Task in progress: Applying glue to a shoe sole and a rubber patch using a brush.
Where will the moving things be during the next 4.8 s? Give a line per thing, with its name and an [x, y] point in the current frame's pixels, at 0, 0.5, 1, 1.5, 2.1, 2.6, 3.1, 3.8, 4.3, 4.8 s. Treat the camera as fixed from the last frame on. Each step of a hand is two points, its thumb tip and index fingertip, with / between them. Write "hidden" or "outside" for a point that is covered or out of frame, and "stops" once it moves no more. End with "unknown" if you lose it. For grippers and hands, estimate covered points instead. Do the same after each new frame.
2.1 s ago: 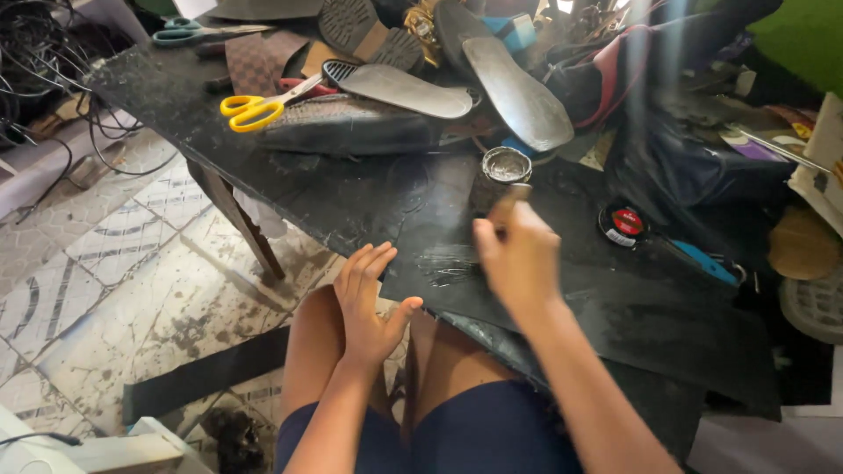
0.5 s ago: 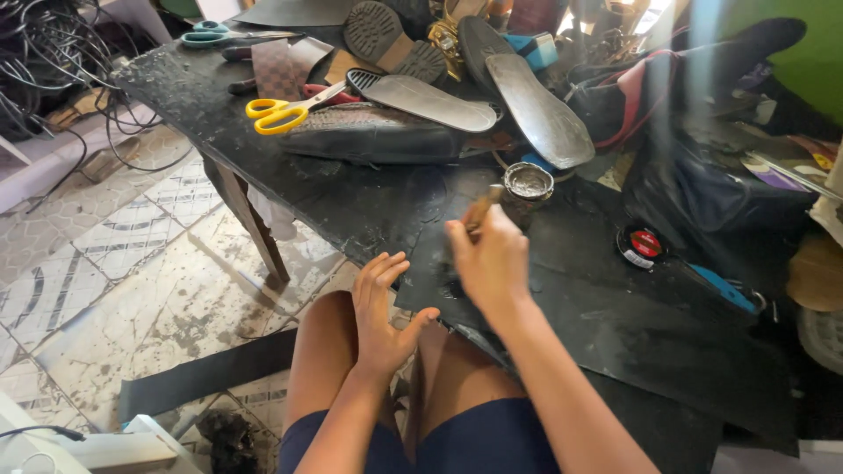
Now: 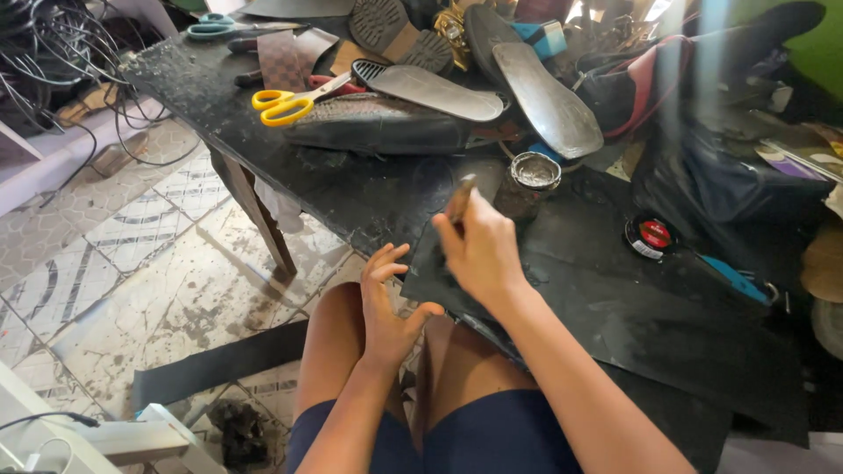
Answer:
wooden-handled glue brush: [457, 205] [439, 205] [426, 232] [420, 234] [531, 218] [588, 249] [470, 232] [464, 239] [500, 236] [581, 250]
left hand: [448, 308]/[403, 267] [444, 312]/[389, 279] [445, 312]/[388, 282] [443, 315]/[386, 282] [412, 207]/[409, 196] [431, 226]/[424, 211] stops
right hand: [441, 215]/[459, 214] [416, 232]/[432, 227] [410, 249]/[424, 239] [410, 249]/[422, 237] [512, 209]/[527, 204] [561, 252]/[575, 251] [449, 237]/[467, 236] [440, 243]/[456, 244] [470, 242]/[484, 239] [555, 256]/[569, 255]

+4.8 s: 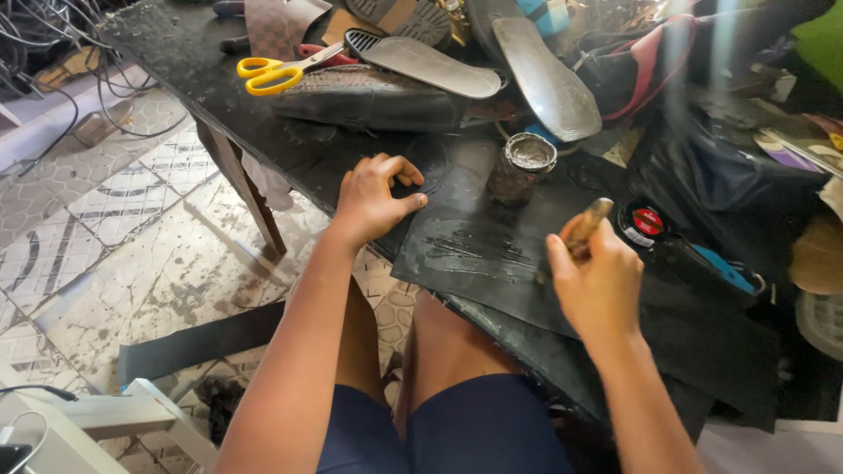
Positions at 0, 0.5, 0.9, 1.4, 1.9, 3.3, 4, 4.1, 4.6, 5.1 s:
wooden-handled glue brush: [578, 233] [550, 223] [537, 201] [622, 227] [525, 187] [593, 211] [643, 225] [669, 208] [643, 233] [683, 114]
left hand: [425, 203]/[416, 186] [424, 204]/[416, 186] [427, 205]/[418, 186] [428, 205]/[419, 184] [425, 204]/[417, 185] [426, 203]/[418, 183] [427, 202]/[419, 183] [428, 203]/[418, 184] [430, 203]/[420, 184] [427, 167]/[419, 164]
right hand: [552, 239]/[566, 238] [531, 222]/[549, 221] [511, 196]/[529, 199] [596, 226]/[610, 226] [501, 194]/[521, 194] [567, 210]/[586, 211] [616, 217]/[631, 221] [634, 197]/[640, 202] [620, 233]/[638, 234] [679, 109]/[696, 110]

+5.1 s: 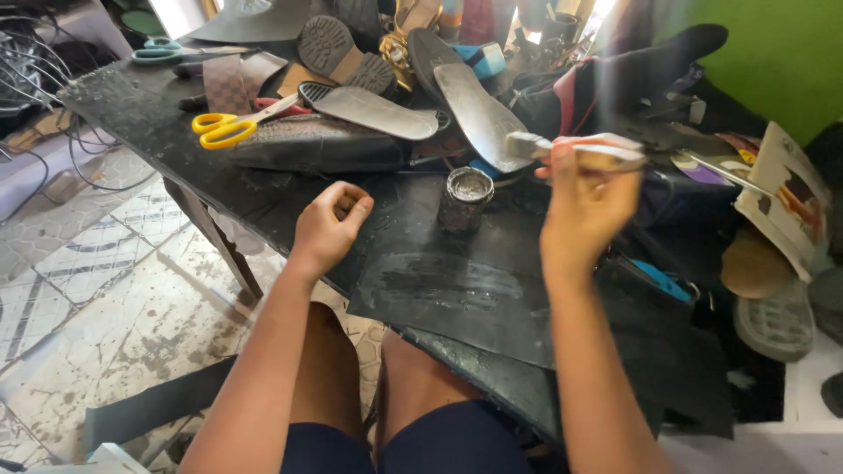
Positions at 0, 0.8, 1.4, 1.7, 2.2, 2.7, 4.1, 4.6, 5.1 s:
wooden-handled glue brush: [572, 149] [556, 166] [512, 170] [500, 173] [497, 171] [540, 167] [608, 263] [569, 284] [591, 293]
round metal glue tin lid: [469, 184] [477, 179] [467, 168] [468, 166] [467, 166] [466, 166] [468, 192] stops
left hand: [372, 207]/[366, 205] [480, 179]/[460, 161] [465, 145]/[448, 185] [465, 143]/[437, 186] [464, 144]/[440, 188] [467, 144]/[444, 188] [369, 236]/[370, 223] [370, 259]/[370, 247] [370, 257]/[371, 245]
right hand: [566, 145]/[583, 145] [575, 158]/[590, 154] [516, 155]/[530, 154] [507, 159]/[518, 154] [486, 165]/[499, 160] [554, 145]/[567, 147] [618, 249]/[628, 248] [541, 288]/[572, 283] [565, 285]/[604, 280]

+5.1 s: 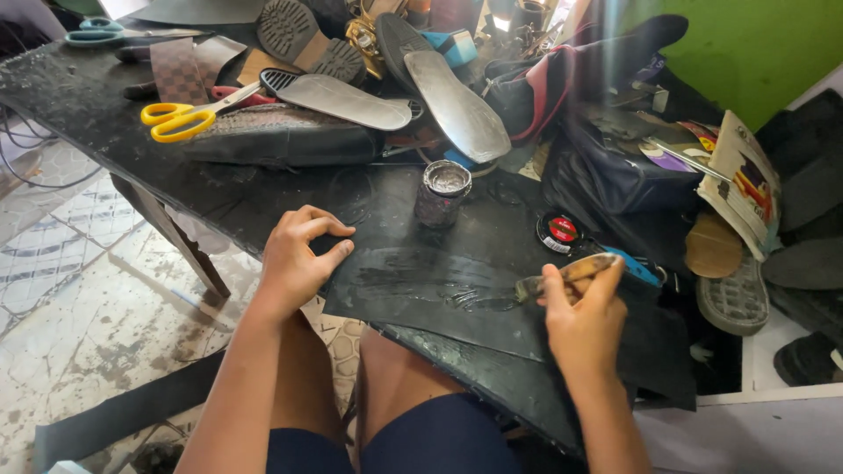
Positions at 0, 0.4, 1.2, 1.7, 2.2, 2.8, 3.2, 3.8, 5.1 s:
wooden-handled glue brush: [569, 274] [562, 252] [558, 274] [552, 282] [560, 264] [450, 273] [502, 277] [515, 292] [553, 275]
right hand: [544, 267]/[581, 260] [548, 241]/[574, 236] [540, 272]/[563, 266] [536, 276]/[561, 272] [545, 251]/[565, 249] [432, 263]/[451, 260] [487, 267]/[512, 268] [501, 281]/[520, 284] [539, 264]/[555, 265]

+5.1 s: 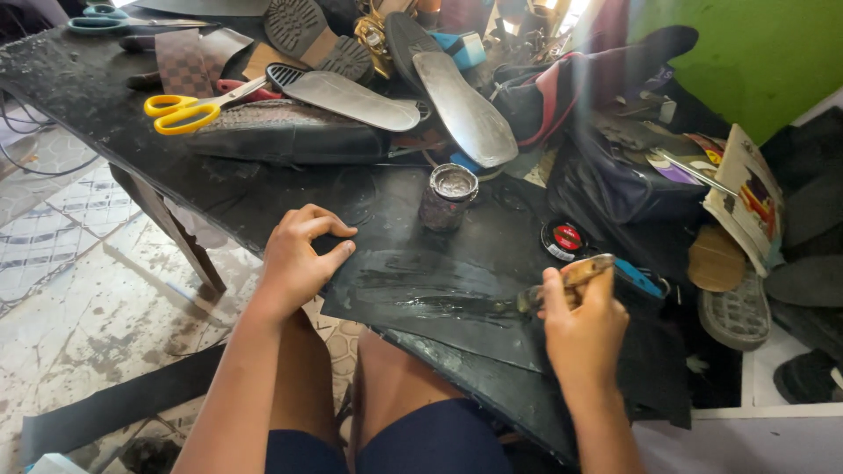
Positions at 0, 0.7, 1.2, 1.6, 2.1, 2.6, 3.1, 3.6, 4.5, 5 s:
wooden-handled glue brush: [564, 282] [625, 255] [561, 272] [561, 261] [531, 248] [532, 248] [592, 232] [563, 257] [559, 254] [563, 284]
right hand: [550, 270]/[565, 272] [646, 239]/[638, 248] [542, 270]/[561, 270] [544, 254]/[565, 254] [519, 243]/[536, 242] [510, 235]/[540, 228] [586, 223]/[594, 221] [542, 255]/[562, 250] [544, 258]/[554, 248] [546, 289]/[559, 276]

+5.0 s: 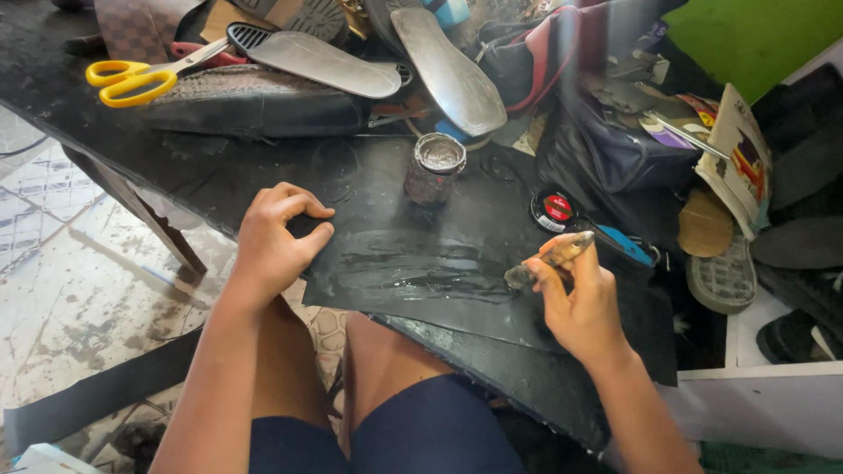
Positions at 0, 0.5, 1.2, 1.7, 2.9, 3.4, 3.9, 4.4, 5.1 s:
wooden-handled glue brush: [551, 257] [536, 262] [539, 272] [444, 264] [418, 242] [512, 219] [499, 218] [478, 248] [416, 234]
left hand: [329, 229]/[326, 217] [327, 227]/[323, 218] [326, 230]/[322, 220] [326, 230]/[321, 220] [322, 211]/[323, 210] [304, 280]/[313, 290] [311, 249]/[304, 234] [322, 272]/[314, 257] [317, 269]/[310, 259]
right hand: [534, 263]/[547, 248] [515, 260]/[537, 254] [518, 266]/[540, 265] [421, 256]/[441, 255] [415, 231]/[421, 230] [534, 213]/[523, 218] [499, 213]/[500, 205] [456, 243]/[473, 246] [391, 233]/[406, 235]

